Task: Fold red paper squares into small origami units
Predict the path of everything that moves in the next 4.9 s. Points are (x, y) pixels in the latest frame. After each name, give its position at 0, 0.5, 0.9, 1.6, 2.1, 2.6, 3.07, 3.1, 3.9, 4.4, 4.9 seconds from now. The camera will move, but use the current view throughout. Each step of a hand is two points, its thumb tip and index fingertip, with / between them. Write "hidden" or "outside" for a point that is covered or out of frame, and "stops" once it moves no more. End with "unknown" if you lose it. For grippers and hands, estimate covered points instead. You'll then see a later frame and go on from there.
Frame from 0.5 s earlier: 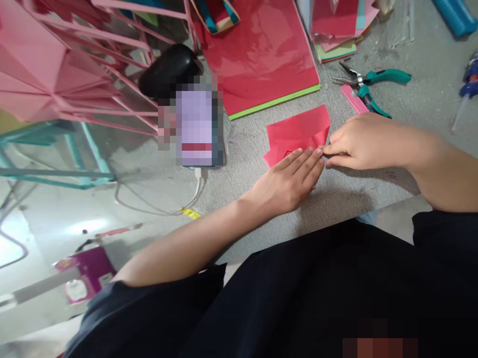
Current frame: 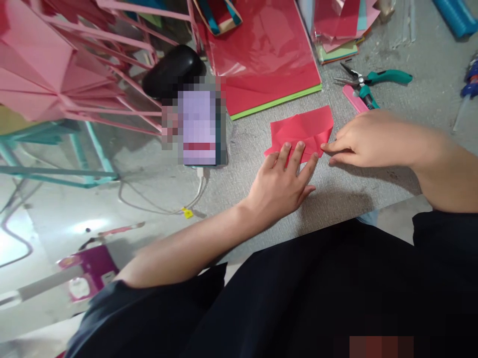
folded red paper: (301, 134) (302, 135) (300, 136) (296, 140) (296, 126) (308, 149) (300, 151) (301, 151) (302, 156) (306, 150) (308, 149)
left hand: (306, 184)/(315, 154) (306, 183)/(315, 155) (307, 182)/(315, 154) (306, 171)/(301, 152) (283, 149)/(283, 159) (301, 175)/(293, 139) (299, 177)/(298, 177) (300, 177)/(299, 176) (303, 184)/(304, 165) (300, 176)/(311, 164) (303, 173)/(315, 159)
right hand: (328, 158)/(330, 159) (320, 142)/(318, 132) (304, 150)/(298, 124) (306, 150)/(323, 152) (313, 158)/(304, 114) (316, 145)/(314, 130) (323, 168)/(315, 185) (323, 168)/(313, 186) (318, 176)/(304, 189) (315, 158)/(305, 162) (310, 159)/(303, 162)

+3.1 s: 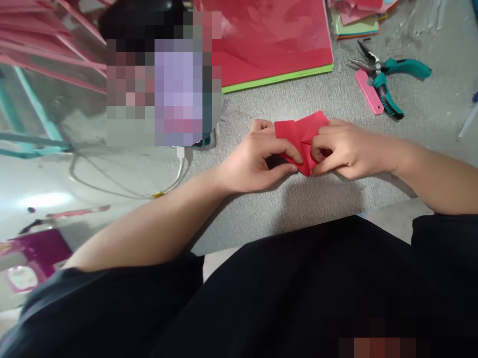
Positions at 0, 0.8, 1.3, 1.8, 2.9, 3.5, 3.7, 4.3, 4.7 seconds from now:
folded red paper: (302, 141) (303, 147) (309, 140) (312, 139) (316, 140) (315, 144) (315, 149) (310, 160) (312, 162)
left hand: (299, 170)/(299, 169) (303, 177)/(305, 156) (300, 169)/(313, 157) (303, 166)/(318, 152) (302, 165)/(314, 141) (306, 164)/(300, 142) (306, 167)/(303, 148) (299, 163)/(311, 170) (298, 173)/(312, 179)
right hand: (324, 162)/(312, 181) (318, 170)/(301, 183) (318, 150)/(306, 154) (312, 150)/(303, 153) (302, 130)/(290, 97) (296, 142)/(311, 121) (309, 153)/(315, 143) (317, 164)/(320, 168) (324, 171)/(323, 171)

